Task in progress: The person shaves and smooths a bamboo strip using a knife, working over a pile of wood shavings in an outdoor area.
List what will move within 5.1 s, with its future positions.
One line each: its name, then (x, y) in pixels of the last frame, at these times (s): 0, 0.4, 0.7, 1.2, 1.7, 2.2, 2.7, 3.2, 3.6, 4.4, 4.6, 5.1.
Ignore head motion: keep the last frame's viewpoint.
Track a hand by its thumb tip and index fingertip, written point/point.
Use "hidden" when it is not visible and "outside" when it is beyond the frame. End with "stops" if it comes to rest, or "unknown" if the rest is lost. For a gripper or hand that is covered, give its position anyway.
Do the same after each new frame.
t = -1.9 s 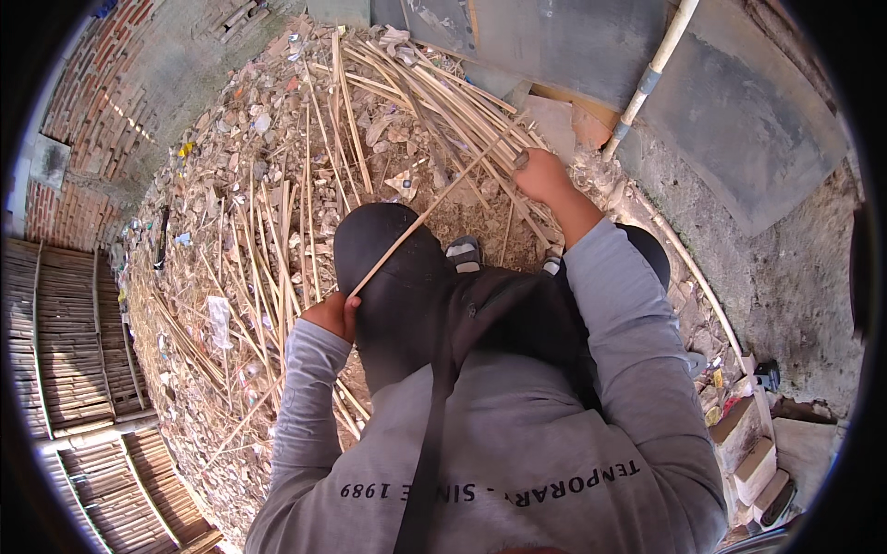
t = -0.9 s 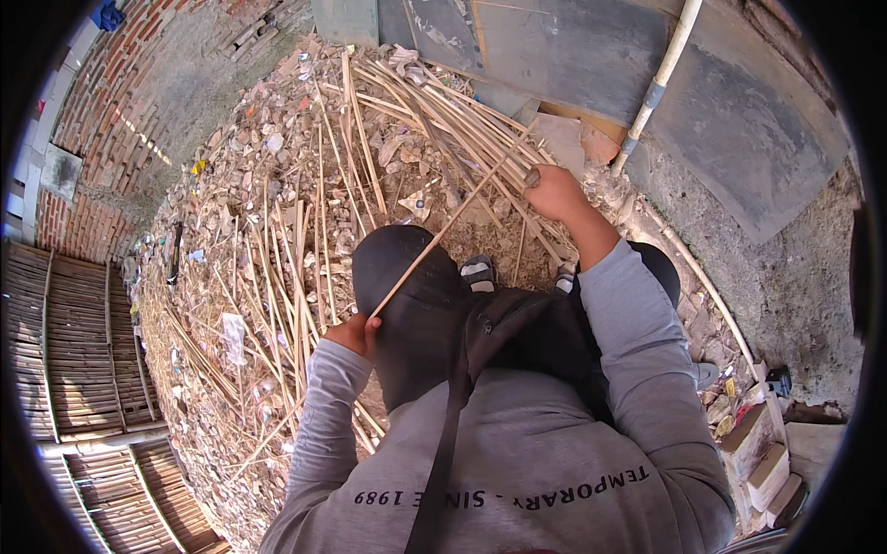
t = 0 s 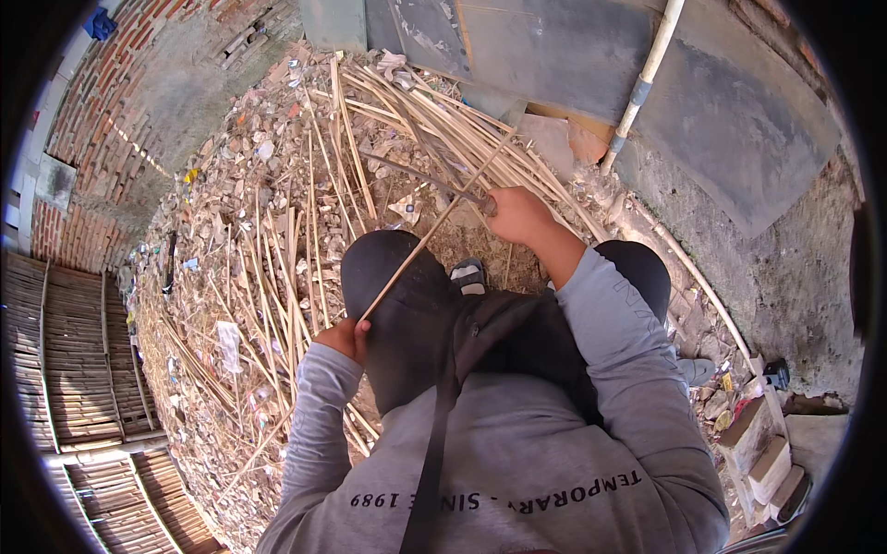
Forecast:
long knife: (432, 180) (417, 196) (463, 163) (414, 168) (475, 98) (404, 222) (456, 165) (475, 158) (472, 162) (460, 165) (430, 189) (417, 207)
left hand: (364, 320)/(352, 335) (366, 322)/(354, 332) (367, 319)/(354, 332) (372, 316)/(359, 330) (363, 342)/(347, 344) (364, 334)/(351, 343) (364, 328)/(352, 343) (358, 326)/(351, 343) (360, 330)/(349, 345) (367, 325)/(351, 336) stops
right hand: (495, 221)/(493, 208) (495, 222)/(489, 208) (508, 201)/(509, 189) (460, 235)/(459, 219) (478, 191)/(472, 179) (481, 228)/(482, 211) (489, 213)/(493, 202) (500, 198)/(507, 190) (503, 203)/(509, 189) (499, 210)/(503, 194) (492, 220)/(494, 204) (491, 226)/(492, 209)

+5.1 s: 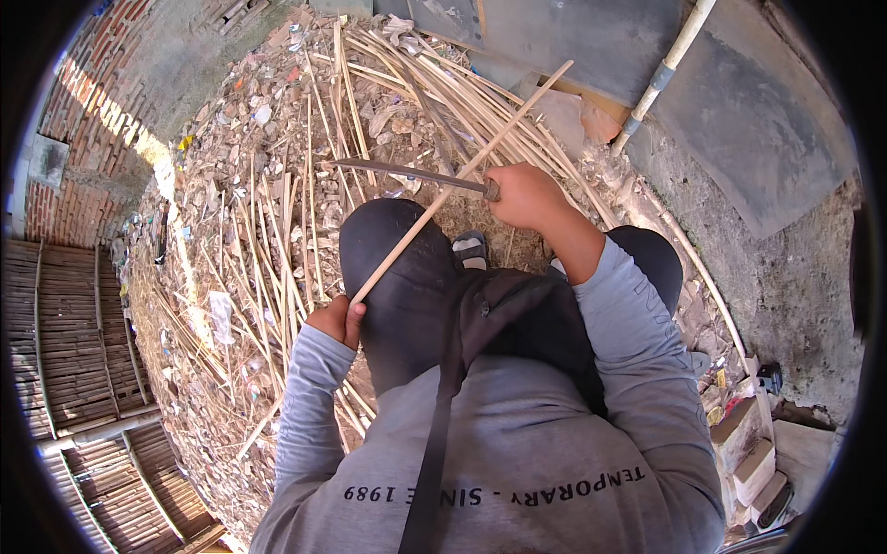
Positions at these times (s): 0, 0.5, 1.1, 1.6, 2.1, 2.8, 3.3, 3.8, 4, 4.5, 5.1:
long knife: (420, 175) (482, 139) (476, 132) (438, 157) (423, 173) (414, 181) (483, 126) (472, 132) (413, 173) (423, 158) (455, 125)
right hand: (498, 198)/(500, 181) (519, 181)/(521, 166) (513, 175)/(519, 160) (502, 194)/(507, 180) (497, 198)/(500, 183) (499, 191)/(498, 180) (514, 174)/(517, 166) (508, 175)/(512, 162) (494, 192)/(499, 179) (499, 188)/(502, 176) (508, 176)/(508, 161)

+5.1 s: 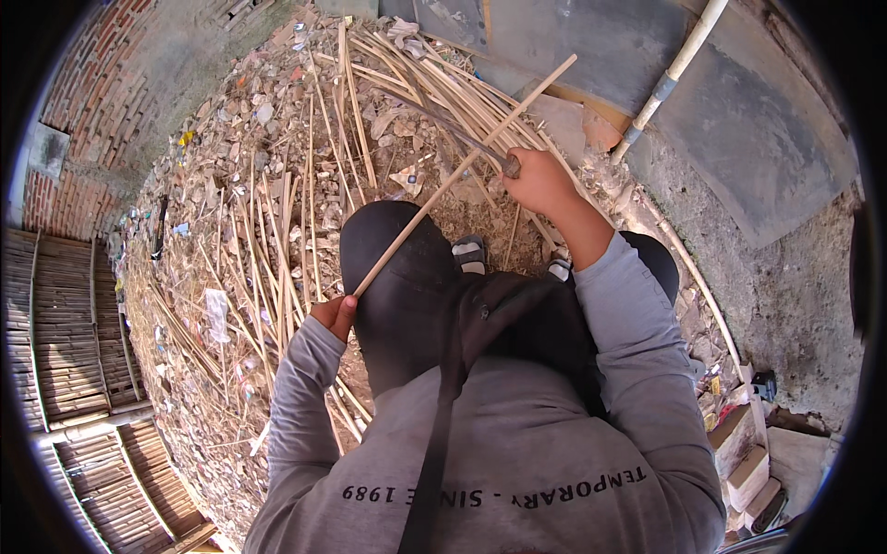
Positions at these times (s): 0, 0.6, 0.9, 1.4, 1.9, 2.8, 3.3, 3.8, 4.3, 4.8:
long knife: (455, 130) (412, 178) (444, 136) (425, 152) (413, 176) (414, 168) (419, 167) (416, 168) (423, 162) (424, 168)
right hand: (506, 182)/(506, 166) (496, 199)/(497, 184) (505, 184)/(508, 173) (501, 190)/(502, 177) (495, 195)/(500, 184) (494, 196)/(499, 185) (493, 197)/(499, 185) (494, 200)/(495, 188) (498, 194)/(499, 180) (493, 197)/(499, 188)

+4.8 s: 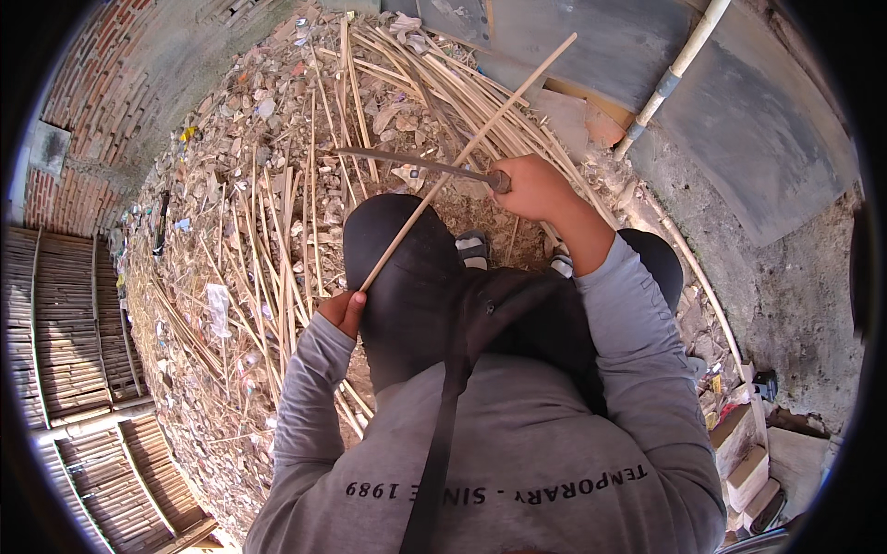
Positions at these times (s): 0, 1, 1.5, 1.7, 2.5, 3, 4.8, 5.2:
long knife: (427, 163) (435, 147) (422, 161) (461, 125) (438, 146) (434, 162) (637, 200) hidden
thin bamboo strip: (410, 220) (408, 219) (409, 220) (408, 221) (408, 220) (411, 220) (283, 285) (283, 285)
left hand: (360, 292)/(362, 307) (359, 292)/(359, 308) (359, 294)/(360, 307) (359, 293)/(358, 308) (361, 293)/(361, 308) (363, 293)/(360, 308) (333, 283)/(338, 290) (315, 345)/(319, 352)
right hand: (497, 193)/(502, 184) (499, 187)/(504, 176) (498, 189)/(502, 177) (509, 171)/(512, 158) (504, 187)/(505, 176) (506, 190)/(508, 180) (639, 247)/(645, 250) (584, 247)/(587, 249)

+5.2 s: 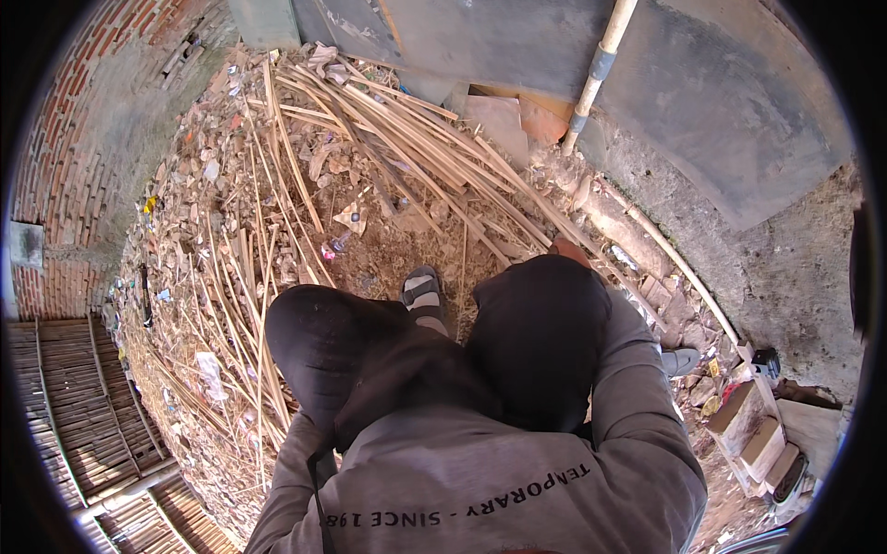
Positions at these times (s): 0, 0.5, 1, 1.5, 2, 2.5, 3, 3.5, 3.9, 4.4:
long knife: hidden hidden hidden (604, 192) (605, 244) (680, 170) (309, 224) (330, 256) (329, 265) (352, 215)
wide bamboo slat: (565, 226) (562, 227) (546, 210) (576, 212) (390, 280) (322, 360) (320, 266) (350, 286) (350, 296) (352, 300)
left hand: (299, 397)/(305, 403) (299, 393)/(304, 400) (326, 360)/(330, 365) (261, 309)/(264, 311) (266, 268)/(226, 234) (273, 347)/(260, 325) (320, 382)/(312, 385) (331, 398)/(319, 402) (329, 399)/(312, 408) (329, 395)/(311, 405)
right hand: (545, 256)/(550, 256) (535, 262)/(541, 261) (565, 256)/(570, 248) (627, 267)/(633, 255) (641, 346)/(650, 324) (754, 316)/(783, 289) (412, 247)/(425, 224) (425, 257)/(422, 245) (416, 258)/(411, 241) (425, 239)/(425, 221)

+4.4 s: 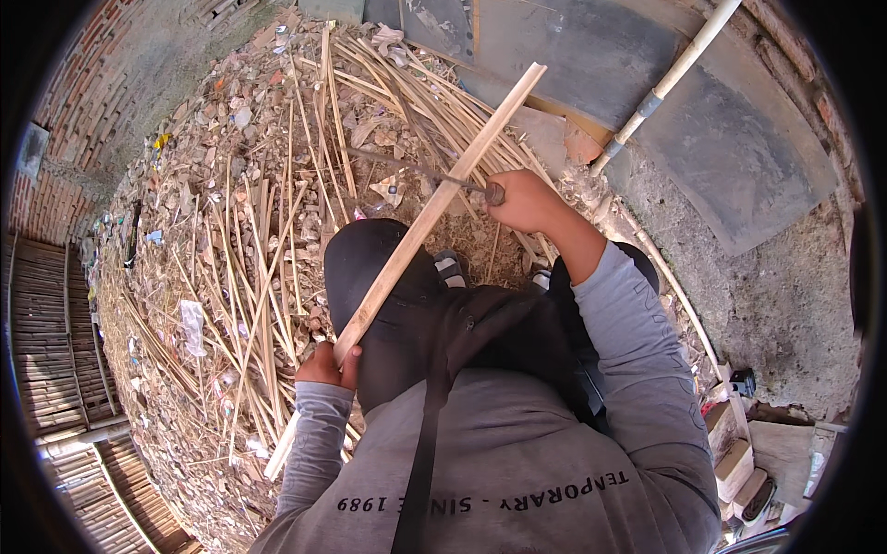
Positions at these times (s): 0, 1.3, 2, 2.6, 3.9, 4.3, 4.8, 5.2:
long knife: (430, 172) (403, 219) (421, 155) (400, 219) (418, 161) (405, 172) (395, 178) (424, 146)
wide bamboo slat: (403, 255) (393, 246) (391, 237) (395, 246) (389, 235) (386, 230) (389, 231) (395, 232)
right hand: (495, 207)/(495, 193) (485, 220)/(484, 207) (486, 205)/(489, 192) (481, 221)/(484, 210) (488, 203)/(488, 189) (480, 203)/(484, 193) (483, 206)/(484, 191) (493, 195)/(494, 179)

